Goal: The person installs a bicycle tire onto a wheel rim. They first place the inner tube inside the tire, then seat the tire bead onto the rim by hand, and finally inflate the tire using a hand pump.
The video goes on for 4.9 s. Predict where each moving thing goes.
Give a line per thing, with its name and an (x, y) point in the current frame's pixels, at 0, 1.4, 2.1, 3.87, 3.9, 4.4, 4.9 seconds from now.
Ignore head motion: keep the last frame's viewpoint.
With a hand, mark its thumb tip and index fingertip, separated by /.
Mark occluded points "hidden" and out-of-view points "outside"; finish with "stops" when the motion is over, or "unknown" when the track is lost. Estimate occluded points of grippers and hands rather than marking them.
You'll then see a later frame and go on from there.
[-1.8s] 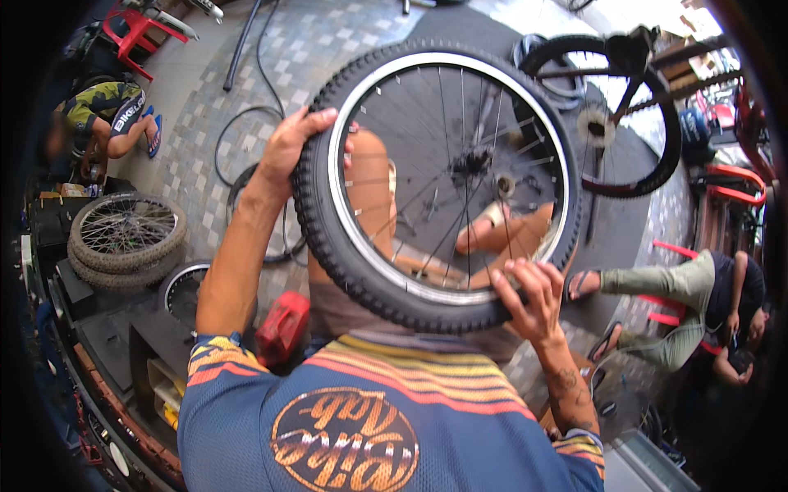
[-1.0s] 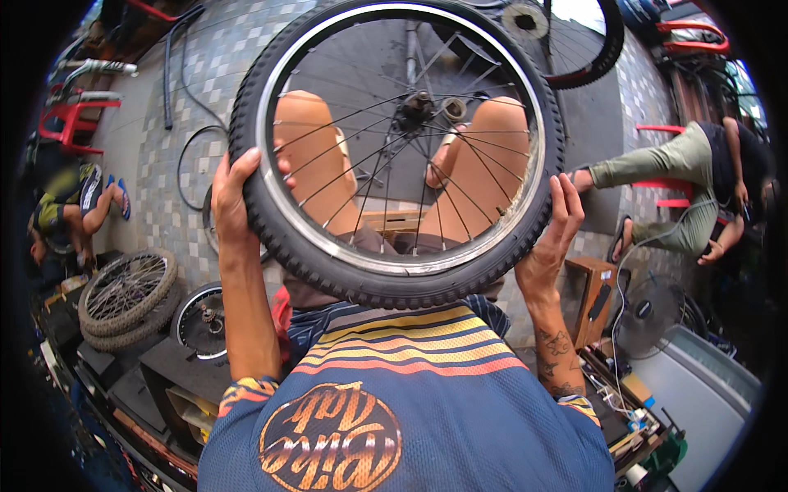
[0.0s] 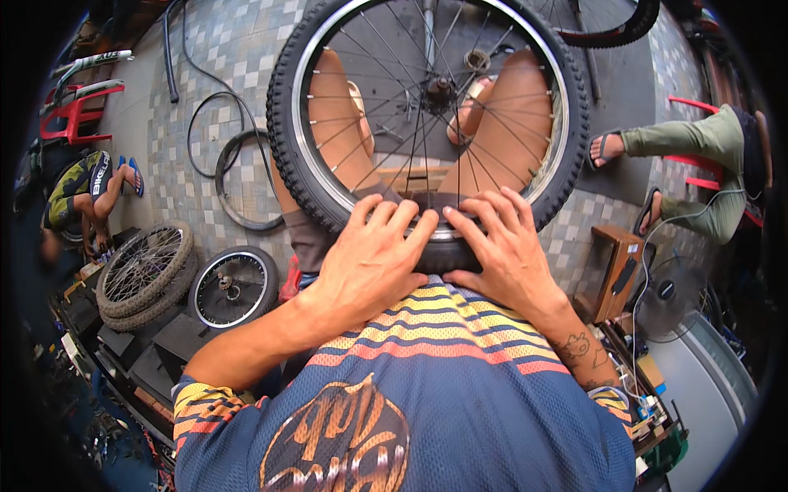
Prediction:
left hand: (419, 273)/(429, 217) (431, 272)/(409, 229) (408, 280)/(416, 216) (453, 282)/(466, 219) (454, 281)/(468, 217) (453, 261)/(468, 209) (446, 269)/(464, 210)
right hand: (456, 278)/(453, 211) (449, 262)/(471, 226) (448, 268)/(473, 219) (480, 274)/(496, 210) (479, 272)/(495, 208) (472, 255)/(490, 206) (468, 260)/(487, 204)

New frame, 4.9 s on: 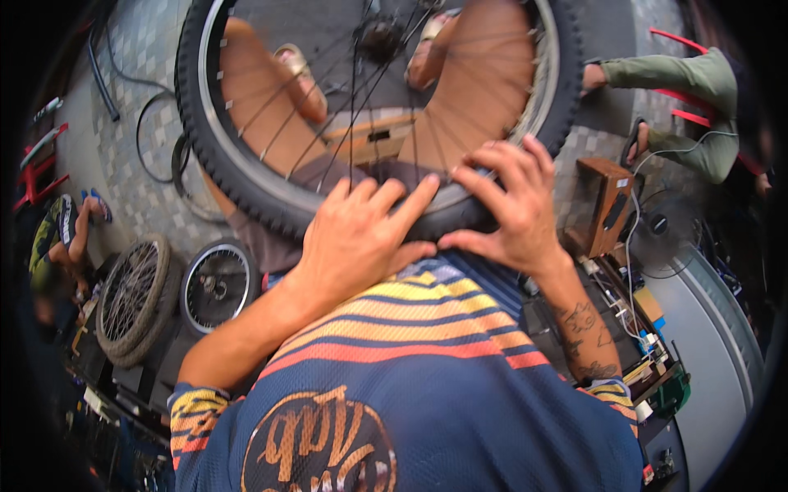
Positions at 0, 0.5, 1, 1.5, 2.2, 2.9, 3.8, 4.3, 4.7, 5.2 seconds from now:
spoked bicycle wheel with black knobby tire and silver rim: (379, 68) (380, 57) (375, 66) (370, 69) (368, 60) (371, 69) outside (242, 19) (315, 30) outside
left hand: (423, 249)/(433, 183) (432, 256)/(433, 186) outside outside outside (171, 23)/(166, 19) (85, 130)/(102, 116) (61, 177)/(92, 111) (96, 123)/(140, 63) (85, 128)/(90, 100)
right hand: (446, 237)/(461, 172) (574, 15)/(580, 5) outside outside outside outside outside unknown

